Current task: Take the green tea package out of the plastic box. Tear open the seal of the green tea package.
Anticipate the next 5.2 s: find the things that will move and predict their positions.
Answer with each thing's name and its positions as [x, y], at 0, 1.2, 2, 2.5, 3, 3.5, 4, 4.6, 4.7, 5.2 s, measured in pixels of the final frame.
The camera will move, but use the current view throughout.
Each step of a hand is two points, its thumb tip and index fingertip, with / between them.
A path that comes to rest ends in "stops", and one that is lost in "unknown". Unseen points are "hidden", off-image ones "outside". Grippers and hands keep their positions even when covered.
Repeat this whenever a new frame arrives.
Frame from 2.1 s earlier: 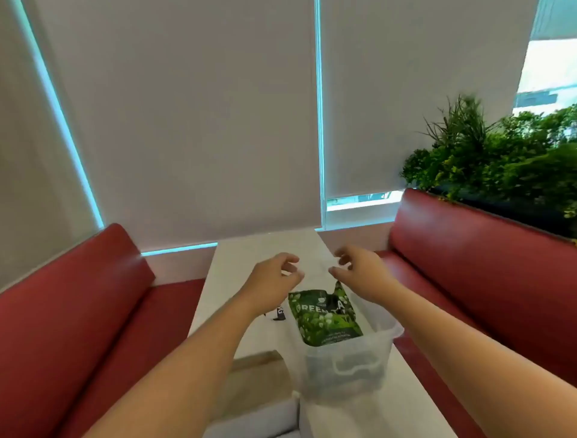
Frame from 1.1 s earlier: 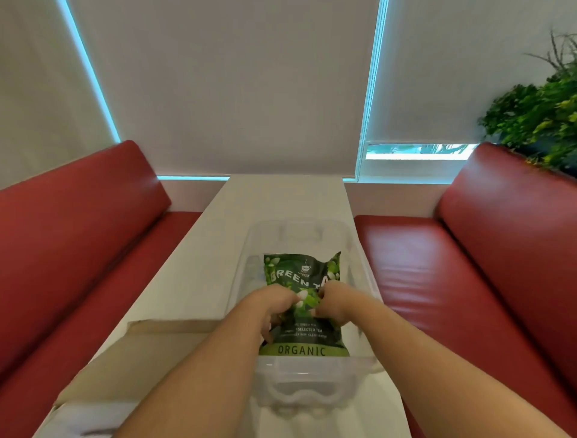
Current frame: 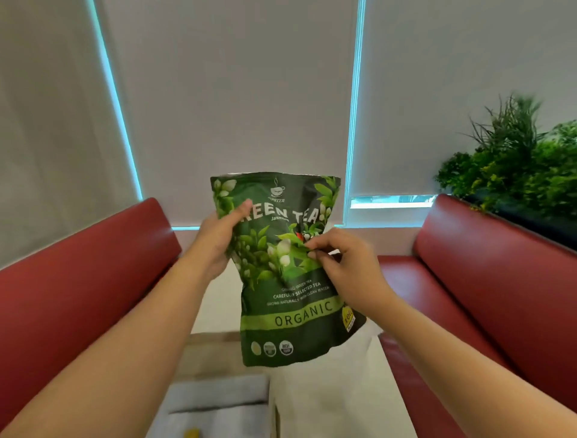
green tea package: [285, 268] outside outside outside outside outside outside outside outside outside
left hand: [256, 202]/[252, 204] [198, 368]/[212, 365] [288, 381]/[284, 404] [310, 372]/[308, 404] [315, 376]/[321, 405] [313, 370]/[321, 396] [316, 367]/[313, 389] [317, 369]/[313, 392] [317, 370]/[313, 394] [321, 371]/[319, 416]
right hand: [314, 252]/[305, 245] [294, 365]/[299, 348] [322, 382]/[327, 365] [316, 379]/[317, 409] [309, 383]/[319, 415] [311, 375]/[322, 410] [315, 370]/[322, 399] [311, 368]/[308, 397] [315, 374]/[309, 398] [313, 384]/[306, 408]

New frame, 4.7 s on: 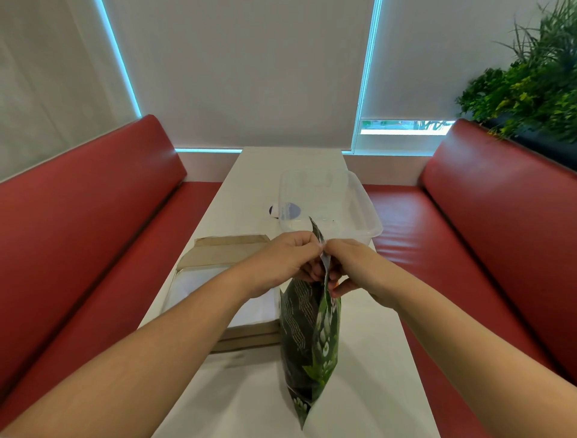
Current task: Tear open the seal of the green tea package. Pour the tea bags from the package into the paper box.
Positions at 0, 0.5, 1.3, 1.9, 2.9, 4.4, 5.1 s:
green tea package: [311, 331] [313, 333] [329, 301] [330, 304] [318, 290] [241, 238] [228, 235]
left hand: [323, 244]/[319, 258] [327, 244]/[323, 277] [279, 232]/[271, 253] [306, 240]/[304, 228] [324, 200]/[329, 213] [175, 239]/[208, 244] [170, 248]/[201, 251]
right hand: [321, 248]/[315, 266] [319, 254]/[312, 271] [389, 235]/[409, 251] [367, 244]/[327, 229] [358, 340]/[363, 273] [262, 196]/[288, 179] [249, 178]/[276, 170]

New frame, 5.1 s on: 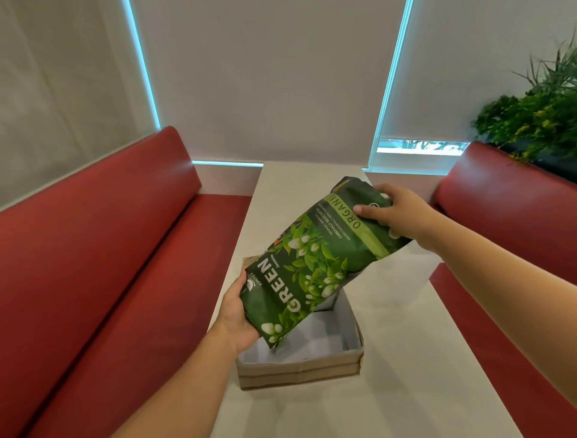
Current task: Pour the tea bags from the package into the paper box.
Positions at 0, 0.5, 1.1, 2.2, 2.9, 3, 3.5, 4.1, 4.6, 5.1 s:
green tea package: [316, 259] [284, 232] [293, 224] [285, 260] [285, 258] [286, 258] [284, 260] [291, 260] [295, 261] [299, 260]
left hand: [248, 271]/[277, 275] [230, 268]/[255, 260] [240, 259]/[273, 258] [269, 275]/[283, 280] [272, 267]/[290, 271] [272, 269]/[290, 272] [271, 272]/[289, 278] [270, 276]/[272, 273] [268, 263]/[283, 261] [281, 247]/[296, 243]
right hand: [353, 203]/[364, 193] [306, 207]/[304, 206] [329, 176]/[317, 181] [297, 270]/[300, 267] [301, 299]/[304, 280] [295, 307]/[291, 280] [295, 290]/[292, 286] [302, 293]/[298, 284] [303, 298]/[300, 289] [307, 312]/[302, 303]

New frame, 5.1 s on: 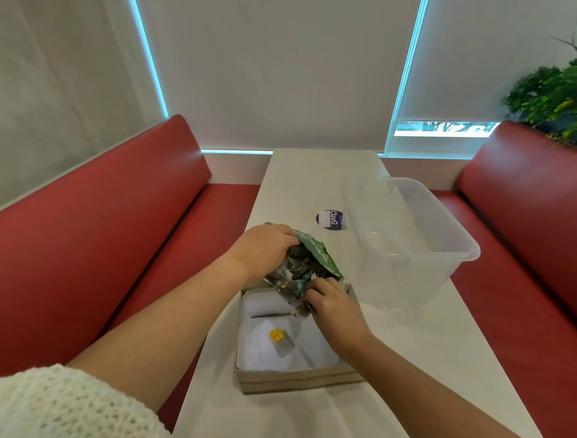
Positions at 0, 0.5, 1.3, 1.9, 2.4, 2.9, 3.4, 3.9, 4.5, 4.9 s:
bunch of tea bags: [302, 296] [307, 311] [303, 345] [303, 345] [303, 345] hidden hidden hidden hidden hidden
bunch of tea bags: hidden hidden [316, 307] [324, 353] [324, 353] hidden hidden hidden hidden hidden
bunch of tea bags: hidden hidden hidden hidden [289, 280] [315, 323] [324, 342] stops
left hand: [284, 245]/[301, 240] [278, 249]/[303, 235] [275, 250]/[303, 238] [276, 248]/[301, 240] [277, 243]/[301, 234] [278, 242]/[301, 233] [278, 245]/[299, 238] [267, 268]/[292, 240] [274, 254]/[304, 225] [276, 252]/[306, 227]
right hand: [313, 314]/[307, 305] [318, 318]/[312, 314] [315, 313]/[312, 306] [293, 297]/[288, 279] [293, 289]/[286, 282] [327, 340]/[312, 333] [326, 307]/[318, 307] [339, 289]/[312, 249] [290, 284]/[279, 260] [305, 282]/[295, 268]

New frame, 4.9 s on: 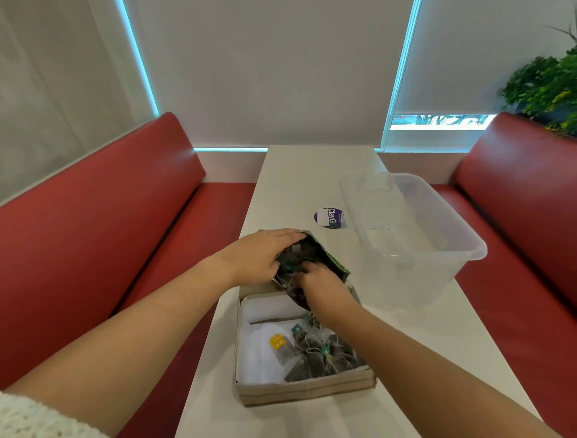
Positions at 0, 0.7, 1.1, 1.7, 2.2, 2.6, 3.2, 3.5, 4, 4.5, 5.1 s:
green tea package: [308, 256] [305, 263] [305, 263] [306, 249] [308, 244] [300, 246] [307, 262] [305, 260] [305, 257] [309, 251] [312, 246]
bunch of tea bags: [296, 278] [289, 339] [276, 349] [276, 349] [276, 349] [276, 349] hidden hidden hidden hidden hidden
bunch of tea bags: hidden hidden hidden hidden [290, 265] [301, 274] [275, 345] [285, 346] stops
left hand: [275, 257]/[306, 230] [271, 250]/[301, 225] [270, 252]/[301, 226] [267, 247]/[303, 220] [270, 245]/[304, 216] [270, 243]/[302, 218] [271, 250]/[302, 226] [269, 251]/[301, 226] [268, 250]/[299, 225] [269, 244]/[304, 220] [274, 242]/[307, 219]
right hand: [306, 287]/[295, 272] [301, 340]/[289, 332] [277, 324]/[273, 318] [288, 280]/[279, 257] [294, 273]/[287, 265] [315, 288]/[303, 276] [292, 345]/[268, 329] [295, 332]/[287, 319] [296, 305]/[290, 298] [282, 271]/[275, 246] [287, 266]/[288, 261]

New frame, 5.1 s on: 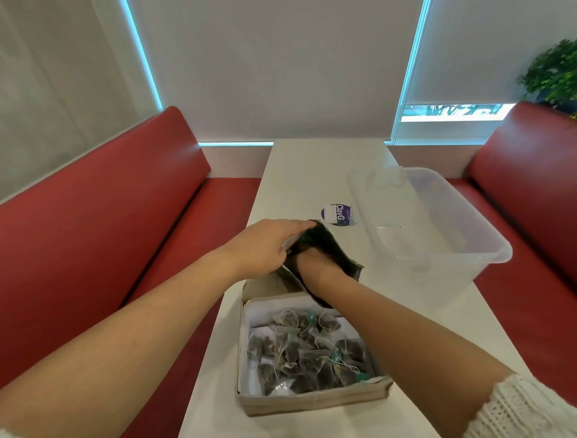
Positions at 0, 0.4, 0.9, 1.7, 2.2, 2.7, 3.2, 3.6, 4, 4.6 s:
bunch of tea bags: hidden [303, 266] [294, 320] [285, 348] [285, 348] hidden hidden hidden hidden hidden
bunch of tea bags: hidden hidden hidden [302, 277] [297, 280] [298, 316] [304, 321] hidden hidden hidden
left hand: [279, 243]/[314, 218] [280, 246]/[313, 220] [276, 234]/[307, 209] [276, 236]/[308, 211] [278, 242]/[312, 216] [276, 239]/[308, 212] [283, 243]/[313, 215] [278, 240]/[308, 215] [276, 240]/[312, 216] [283, 237]/[318, 212]
right hand: [293, 267]/[294, 262] [319, 270]/[308, 261] [311, 317]/[303, 315] [313, 307]/[306, 304] [299, 286]/[293, 281] [312, 340]/[297, 328] [279, 372]/[266, 366] [305, 296]/[294, 292] [286, 262]/[286, 251] [283, 266]/[283, 258]

